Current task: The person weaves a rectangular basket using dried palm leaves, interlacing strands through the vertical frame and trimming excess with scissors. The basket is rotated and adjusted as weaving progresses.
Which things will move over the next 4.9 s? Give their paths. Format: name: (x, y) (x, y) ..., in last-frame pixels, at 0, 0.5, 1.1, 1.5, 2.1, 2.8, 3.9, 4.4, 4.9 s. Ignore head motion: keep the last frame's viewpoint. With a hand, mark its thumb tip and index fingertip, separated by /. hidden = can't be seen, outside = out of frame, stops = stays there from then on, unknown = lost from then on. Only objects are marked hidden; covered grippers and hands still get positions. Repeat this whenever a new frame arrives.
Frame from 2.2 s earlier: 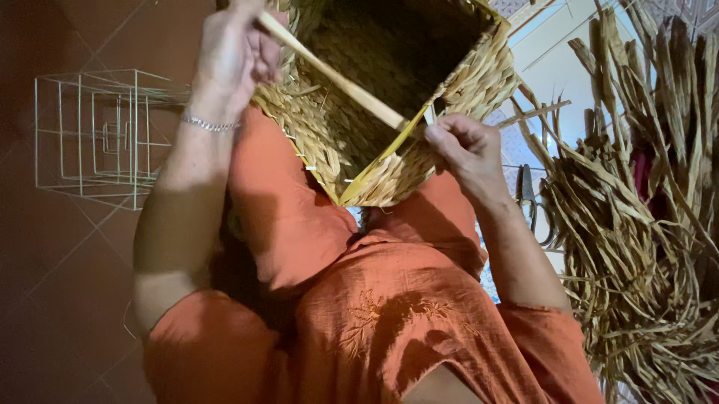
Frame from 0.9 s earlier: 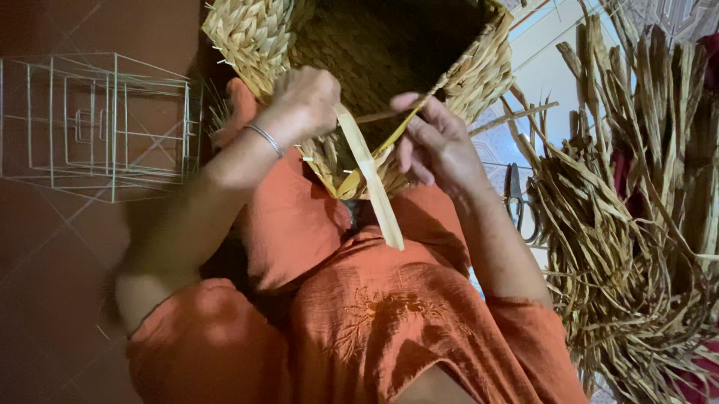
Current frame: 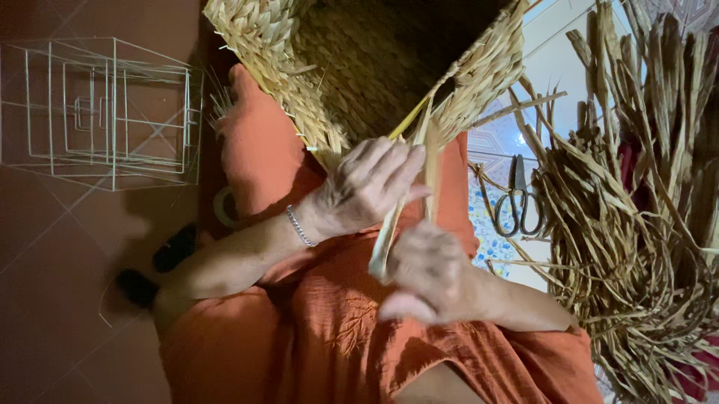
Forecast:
woven rectangular basket: (371, 67) (370, 73) (384, 78) (371, 71) (375, 81) (382, 82) (384, 75) (384, 83) (382, 71)
wide pale dried leaf strip: (410, 196) (335, 123) (396, 66) (418, 154) (362, 208) (414, 125) (455, 156) (465, 231) (322, 103)
left hand: (421, 182)/(414, 147) (322, 106)/(312, 111) (266, 36)/(255, 14) (399, 167)/(408, 131) (377, 142)/(369, 139) (307, 65)/(280, 36) (414, 151)/(407, 141) (428, 162)/(428, 126) (358, 91)/(361, 88)
right hand: (387, 320)/(403, 292) (425, 121)/(409, 91) (417, 174)/(430, 186) (413, 208)/(437, 216) (407, 271)/(412, 251) (417, 142)/(420, 139) (447, 200)/(474, 211) (462, 297)/(488, 300) (440, 129)/(436, 115)

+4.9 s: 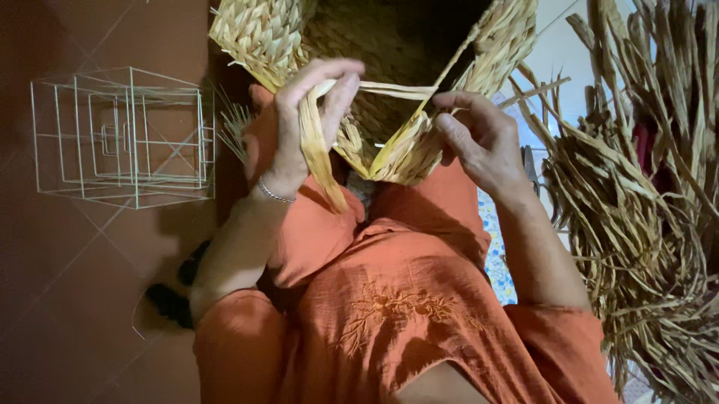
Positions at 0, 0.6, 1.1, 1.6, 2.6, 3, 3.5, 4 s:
wide pale dried leaf strip: (317, 99) (308, 94) (362, 47) (435, 108) (466, 182) (352, 172) (381, 81) (432, 121)
left hand: (351, 83)/(356, 81) (308, 73)/(309, 66) (358, 71)/(335, 65) (417, 128)/(419, 106) (426, 128)/(419, 103) (387, 104)/(385, 99) (413, 48)/(400, 73) (404, 130)/(400, 123)
right hand: (441, 116)/(437, 103) (428, 78)/(440, 89) (432, 107)/(410, 86) (440, 117)/(450, 118) (472, 221)/(493, 237) (413, 226)/(434, 223) (430, 103)/(408, 99) (427, 140)/(451, 129)

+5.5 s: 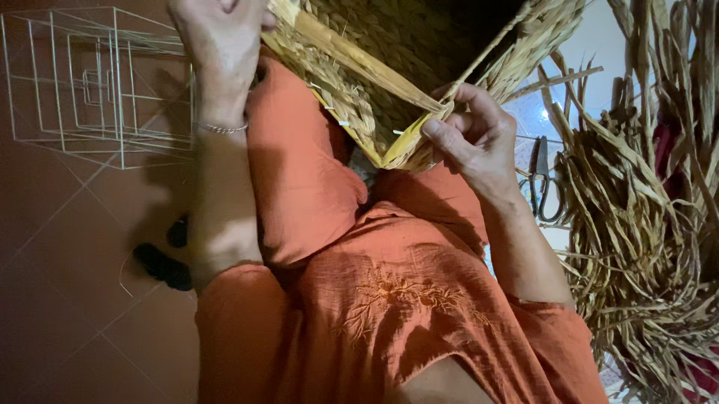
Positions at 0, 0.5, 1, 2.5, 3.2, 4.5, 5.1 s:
woven rectangular basket: (404, 50) (406, 47) (406, 50) (405, 45) (398, 51) (388, 51) (383, 48)
wide pale dried leaf strip: hidden (386, 41) (394, 55) (395, 59) (455, 178) (442, 217) (442, 217)
right hand: (431, 123)/(440, 99) (433, 120)/(441, 101) (432, 122)/(457, 95) (427, 127)/(435, 124) (492, 228)/(496, 224) (434, 116)/(455, 112) (438, 110)/(458, 110)

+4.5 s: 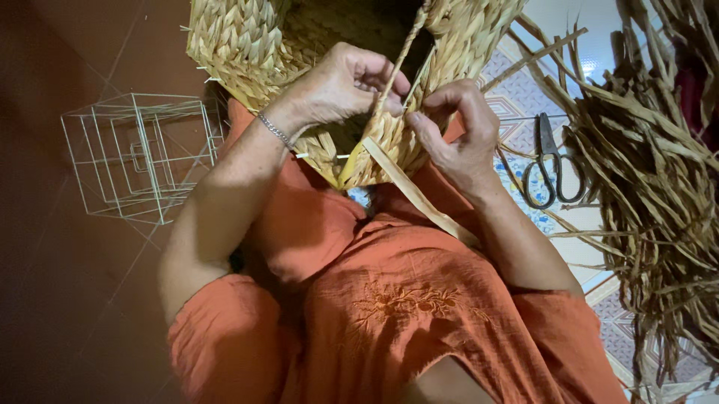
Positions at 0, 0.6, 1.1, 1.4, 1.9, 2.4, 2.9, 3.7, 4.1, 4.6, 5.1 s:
woven rectangular basket: (354, 62) (351, 59) (344, 60) (340, 71) (340, 69) (342, 66) (352, 71) (342, 64) stops
left hand: (397, 110)/(401, 92) (411, 98)/(404, 95) (390, 103)/(389, 99) (370, 110)/(370, 113) (367, 111)/(367, 112) (336, 117)/(337, 114) (330, 112)/(335, 112) (280, 75)/(283, 83) (270, 65)/(275, 74) stops
right hand: (413, 113)/(433, 104) (421, 105)/(440, 100) (407, 123)/(423, 117) (505, 90)/(508, 86) (528, 71)/(523, 76) (532, 107)/(531, 97) (575, 179)/(583, 177) (590, 171)/(596, 170) (585, 171)/(586, 173) (532, 168)/(533, 168) (588, 151)/(590, 152)

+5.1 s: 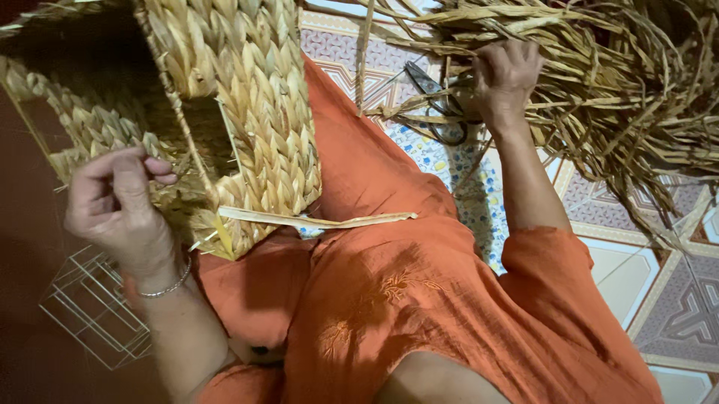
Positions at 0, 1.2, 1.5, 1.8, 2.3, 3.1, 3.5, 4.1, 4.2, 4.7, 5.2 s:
thin tan dried leaf strip: (455, 85) (264, 88) (271, 82) (268, 84) (267, 123) (262, 136) (255, 136) (250, 136) (248, 138) (252, 132) (259, 138)
black metal scissors: (439, 99) (439, 99) (439, 99) (439, 99) (439, 99) (439, 99) (439, 99) (439, 99) (439, 99) (438, 88) (441, 124)
left hand: (128, 159)/(139, 161) (138, 105)/(165, 102) (132, 115)/(76, 102) (367, 85)/(362, 64) (332, 94)/(334, 98) (322, 99)/(320, 103) (315, 96)/(313, 101) (305, 94)/(304, 98) (308, 96)/(308, 100) (317, 94)/(318, 95) (313, 106)/(317, 102)
right hand: (476, 52)/(478, 52) (410, 50)/(410, 56) (402, 41)/(413, 53) (397, 54)/(408, 61) (471, 75)/(468, 77) (429, 103)/(429, 98) (485, 97)/(481, 95) (522, 17)/outside (513, 36)/(526, 12) (462, 108)/(465, 96) (447, 140)/(458, 114)

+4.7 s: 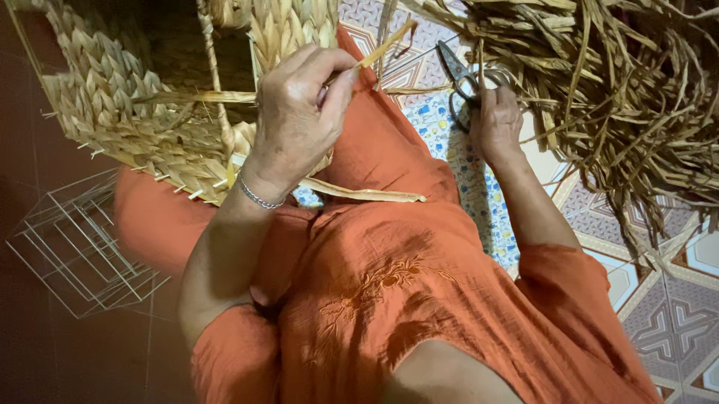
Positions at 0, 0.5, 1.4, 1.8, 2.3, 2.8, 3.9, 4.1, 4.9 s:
thin tan dried leaf strip: (275, 95) (280, 103) (293, 105) (292, 106) (297, 98) (301, 105) (362, 37) (340, 33) (341, 50)
black metal scissors: (465, 82) (463, 119) (427, 154) (503, 122) (558, 98) (628, 113) (517, 132) (448, 143) (456, 108)
left hand: (350, 66)/(351, 68) (343, 78)/(347, 75) (324, 89)/(326, 88) (325, 87)/(326, 89) (327, 81)/(329, 79) (376, 115)/(382, 103) (366, 36)/(387, 23) (340, 31)/(360, 20) (318, 45)/(329, 37)
right hand: (476, 108)/(480, 96) (456, 137)/(472, 113) (407, 155)/(411, 136) (484, 128)/(495, 111) (518, 99)/(524, 90) (577, 103)/(576, 104) (485, 137)/(476, 128) (458, 134)/(421, 126) (470, 89)/(417, 98)

